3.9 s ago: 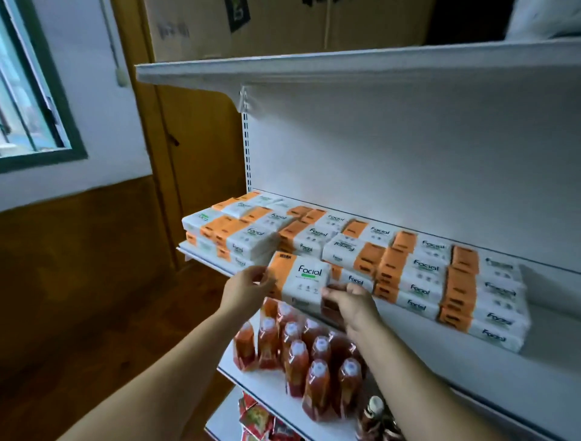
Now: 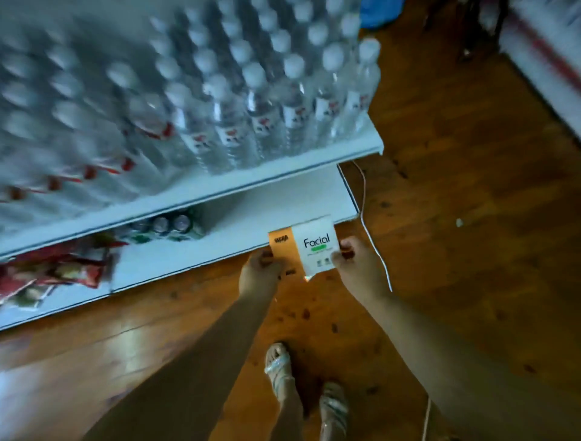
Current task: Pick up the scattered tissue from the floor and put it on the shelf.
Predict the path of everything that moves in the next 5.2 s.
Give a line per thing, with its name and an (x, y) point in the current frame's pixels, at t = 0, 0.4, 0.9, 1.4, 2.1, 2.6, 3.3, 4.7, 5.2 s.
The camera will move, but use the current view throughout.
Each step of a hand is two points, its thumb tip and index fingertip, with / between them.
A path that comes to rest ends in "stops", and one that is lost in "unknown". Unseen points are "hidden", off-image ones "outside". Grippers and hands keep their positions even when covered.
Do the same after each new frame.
orange and white Facial tissue pack: (304, 248) outside hidden hidden hidden hidden hidden hidden hidden
left hand: (282, 260)/(279, 254) outside unknown
right hand: (333, 251)/(335, 245) outside unknown

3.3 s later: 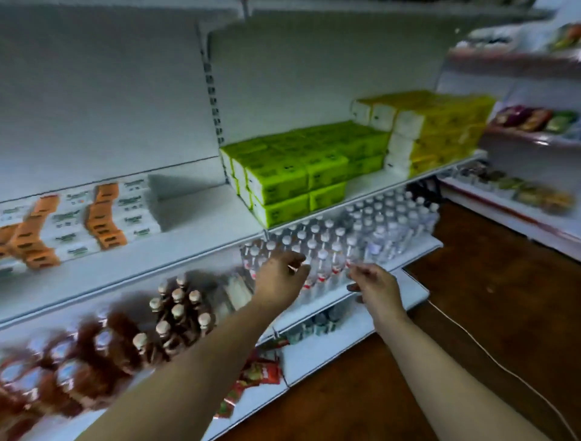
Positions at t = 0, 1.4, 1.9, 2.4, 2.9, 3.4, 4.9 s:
orange and white Facial tissue pack: (412, 338) (412, 338) (426, 333) (486, 259) (492, 206) (331, 235) outside

